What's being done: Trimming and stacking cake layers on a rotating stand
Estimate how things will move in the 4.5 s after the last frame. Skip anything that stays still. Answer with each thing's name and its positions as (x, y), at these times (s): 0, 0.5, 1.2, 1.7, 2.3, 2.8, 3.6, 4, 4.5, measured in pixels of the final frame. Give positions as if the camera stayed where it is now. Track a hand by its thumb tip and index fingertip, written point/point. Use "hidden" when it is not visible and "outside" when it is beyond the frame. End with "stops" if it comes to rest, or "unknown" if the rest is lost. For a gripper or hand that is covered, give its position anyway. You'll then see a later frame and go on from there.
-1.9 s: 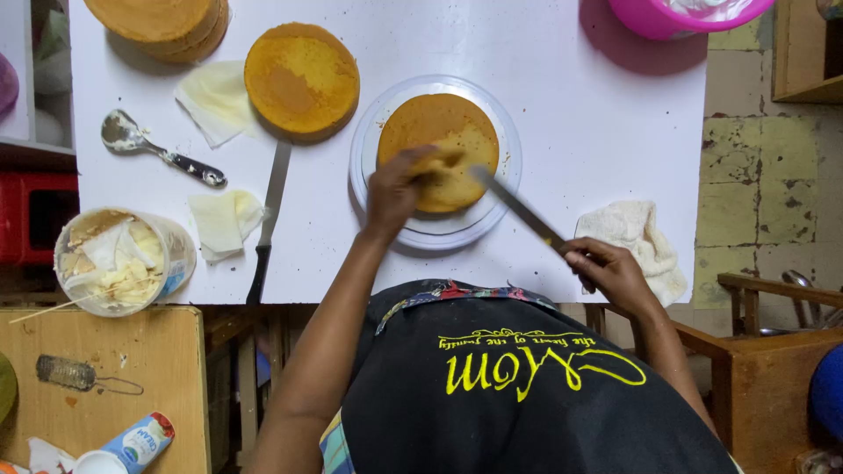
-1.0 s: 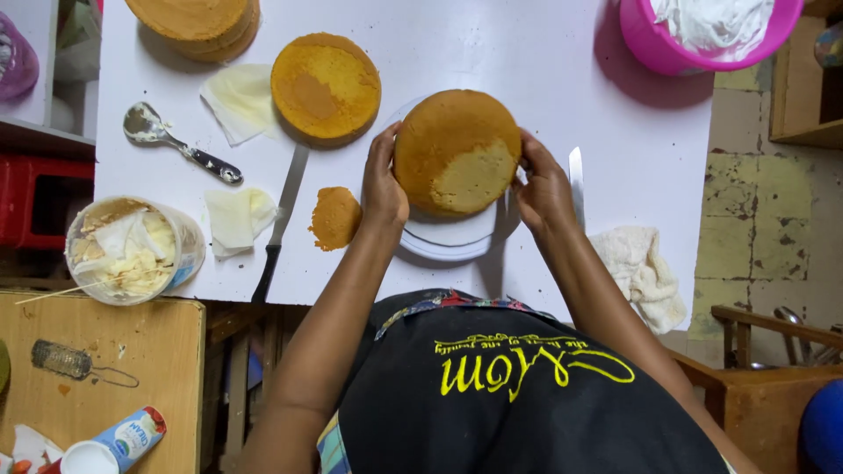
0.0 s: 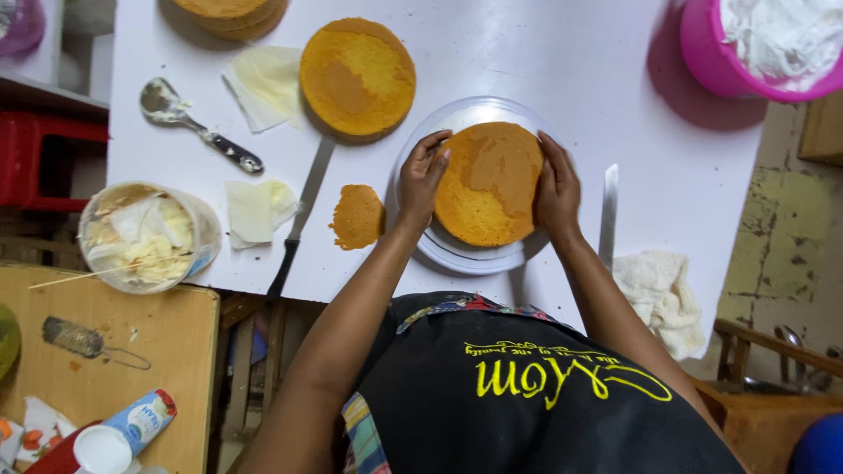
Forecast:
round sponge cake layer: (489, 183) (489, 187) (509, 249) stops
round sponge cake layer: (357, 78) (360, 74) (487, 152) (500, 197) (501, 184) (514, 154) (499, 185) stops
long serrated knife with black handle: (609, 221) (609, 221) (609, 221) (609, 221) (609, 221) (602, 233) (583, 187) (583, 219) (556, 249)
left hand: (450, 151)/(447, 131) (342, 77)/(313, 97) (415, 94)/(439, 80) (423, 147)/(468, 140) (479, 174)/(447, 150) (537, 200)/(547, 168) (503, 264)/(538, 207) (500, 258)/(534, 204) (511, 271)/(533, 193)
right hand: (549, 161)/(541, 134) (467, 222)/(474, 172) (597, 156)/(575, 111) (578, 199)/(569, 166) (571, 192)/(574, 163) (589, 248)/(607, 226) (601, 214)/(589, 215) (602, 246)/(588, 246) (562, 258)/(550, 259)

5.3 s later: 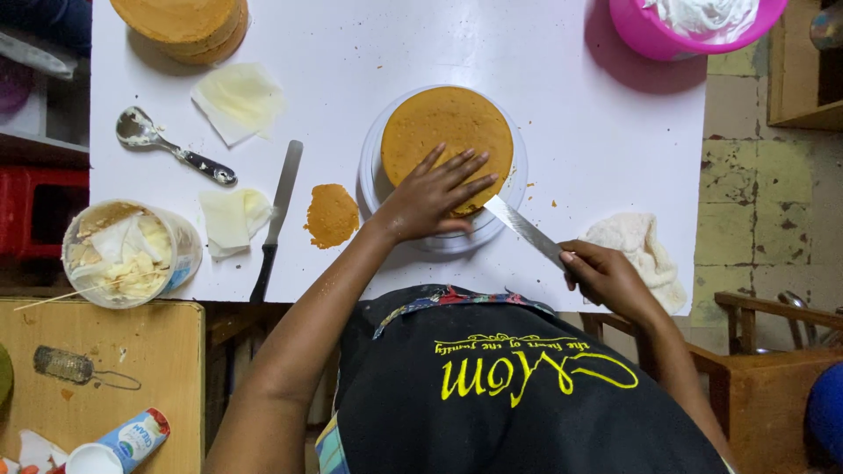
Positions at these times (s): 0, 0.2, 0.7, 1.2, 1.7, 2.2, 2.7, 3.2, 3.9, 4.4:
round sponge cake layer: (459, 190) (459, 190) (459, 190) (459, 190) (459, 190) (459, 190) (459, 190) (459, 190) (459, 190) (456, 158)
round sponge cake layer: (447, 150) (447, 150) (447, 150) (467, 124) (445, 155) (448, 150) (451, 153) (451, 155) (637, 110) (595, 186)
long serrated knife with black handle: (524, 230) (592, 204) (597, 188) stops
crescent-shaped cake trimming: hidden (448, 153) (321, 200) stops
left hand: (478, 235)/(496, 176) (432, 156)/(436, 134) (378, 154)/(365, 141) (369, 72)/(409, 48) (399, 149)/(386, 114) (397, 136)/(394, 105) (382, 133)/(387, 116) (408, 130)/(394, 116) (452, 56)/(444, 19) (434, 156)/(412, 144)
right hand: (567, 259)/(552, 253) (611, 233)/(597, 231) (544, 182)/(549, 157) (582, 73)/(555, 60) (488, 113)/(475, 88) (498, 115)/(487, 86) (522, 103)/(499, 85) (514, 130)/(503, 105) (650, 142)/(604, 102) (611, 202)/(578, 175)

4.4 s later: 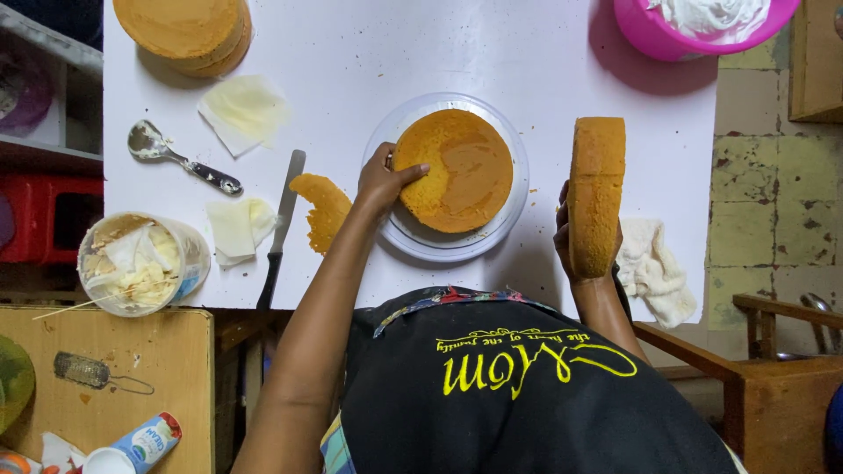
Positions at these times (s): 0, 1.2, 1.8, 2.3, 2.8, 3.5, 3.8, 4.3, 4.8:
round sponge cake layer: (453, 170) hidden hidden hidden (505, 201) stops
round sponge cake layer: (597, 195) (454, 168) (453, 167) (453, 166) (453, 166) (453, 166) (453, 166) (455, 163) (443, 166)
long serrated knife with black handle: (568, 225) (568, 225) (568, 225) (598, 218) (713, 230) (658, 183) (645, 163) (624, 191) (584, 221)
left hand: (433, 167)/(411, 155) (412, 159)/(394, 131) (402, 133)/(402, 116) (492, 188)/(514, 146) (482, 216)/(513, 182) (483, 209)/(501, 167) (487, 209)/(505, 166) (493, 202)/(508, 159) (474, 141)/(449, 108)
right hand: (613, 211)/(580, 184) (513, 145)/(511, 121) (506, 169)/(510, 143) (598, 254)/(611, 235) (623, 278)/(639, 262) (566, 235)/(549, 251) (559, 229)/(542, 239) (527, 214)/(512, 222) (498, 236)/(484, 241)

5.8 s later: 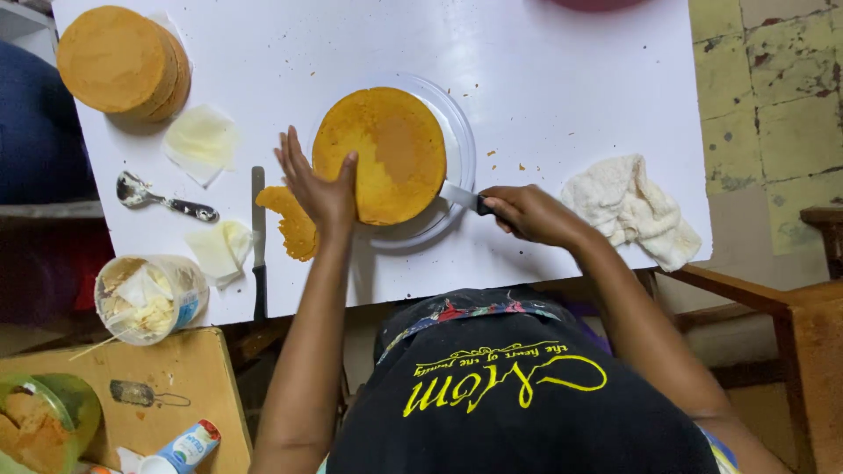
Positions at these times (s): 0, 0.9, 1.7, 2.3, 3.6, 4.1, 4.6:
round sponge cake layer: (379, 155) (380, 155) (398, 153) (394, 153) (385, 145) (384, 146) (375, 158)
long serrated knife with black handle: (461, 198) (543, 164) (453, 171) (443, 195) (438, 194) (484, 182) (439, 193)
white rotating cake stand: (398, 162) (387, 165) (438, 163) (432, 156) (417, 157) (417, 160) (404, 161)
left hand: (353, 152)/(290, 127) (342, 169)/(305, 146) (417, 191)/(427, 141) (423, 175)/(423, 125) (404, 128)/(365, 98) (425, 148)/(423, 98) (335, 156)/(271, 139)
right hand: (489, 200)/(476, 202) (566, 216)/(560, 207) (502, 218)/(495, 209) (488, 204)/(479, 199) (464, 196)/(460, 193) (544, 195)/(536, 194) (459, 192)/(454, 191)

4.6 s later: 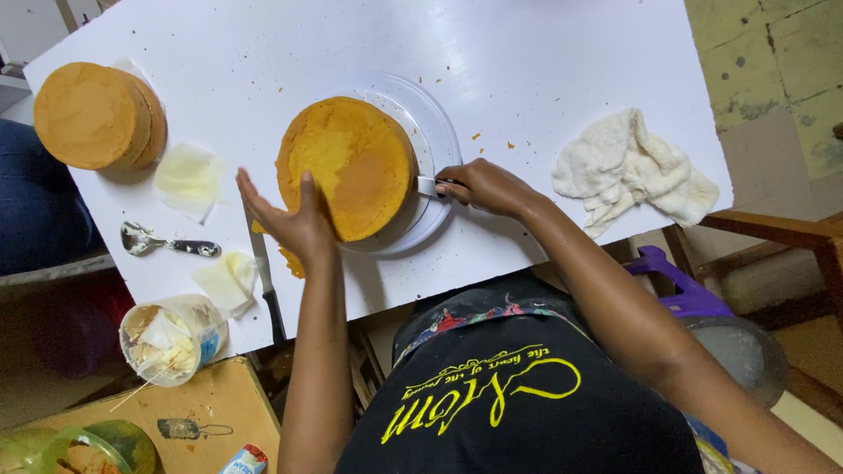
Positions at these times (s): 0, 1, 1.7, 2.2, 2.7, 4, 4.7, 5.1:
long serrated knife with black handle: (428, 186) (506, 177) (445, 207) stops
white rotating cake stand: (377, 165) (374, 169) (375, 175) (367, 169) (350, 164) (334, 186) (336, 196) (306, 219)
left hand: (304, 174)/(235, 171) (332, 233)/(325, 227) (306, 210)/(315, 200) (302, 173)/(316, 169) (294, 138)/(304, 121) (347, 248)/(303, 189) (346, 246)/(311, 195) (299, 240)/(273, 203)
right hand: (439, 186)/(435, 185) (584, 189)/(587, 168) (470, 122)/(460, 129) (440, 99)/(465, 98) (414, 78)/(427, 95) (409, 156)/(406, 125) (413, 154)/(410, 142) (426, 149)/(415, 124)

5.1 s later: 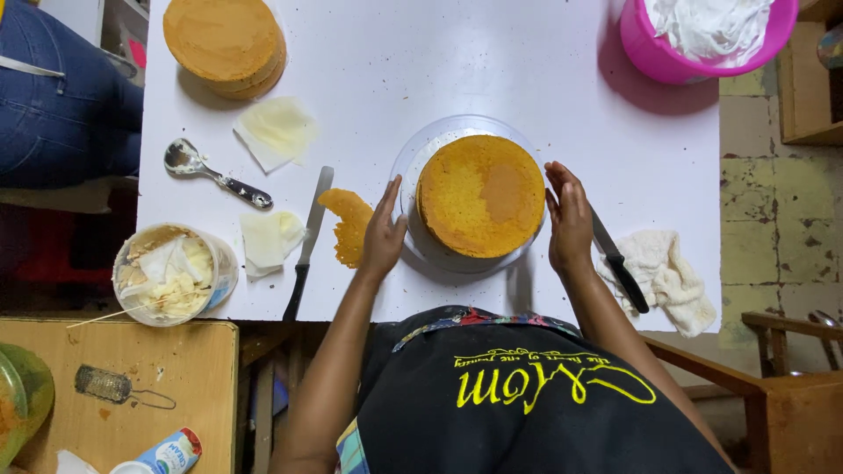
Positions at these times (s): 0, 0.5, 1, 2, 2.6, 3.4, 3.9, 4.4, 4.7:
round sponge cake layer: (481, 195) (489, 192) (529, 118) (476, 184) (468, 188) (472, 169) (551, 101) (544, 113) (502, 149)
left hand: (403, 218)/(399, 177) (460, 195)/(423, 157) (416, 87)/(468, 63) (435, 174)/(431, 160) (437, 199)/(441, 178) (431, 169)/(445, 154) (475, 76)/(514, 63) (450, 102)/(475, 60) (437, 158)/(450, 127)
right hand: (567, 186)/(555, 165) (533, 199)/(550, 167) (635, 125)/(633, 69) (503, 250)/(503, 245) (694, 296)/(684, 274) (566, 165)/(565, 154) (655, 100)/(625, 80) (665, 103)/(636, 72) (585, 153)/(579, 127)

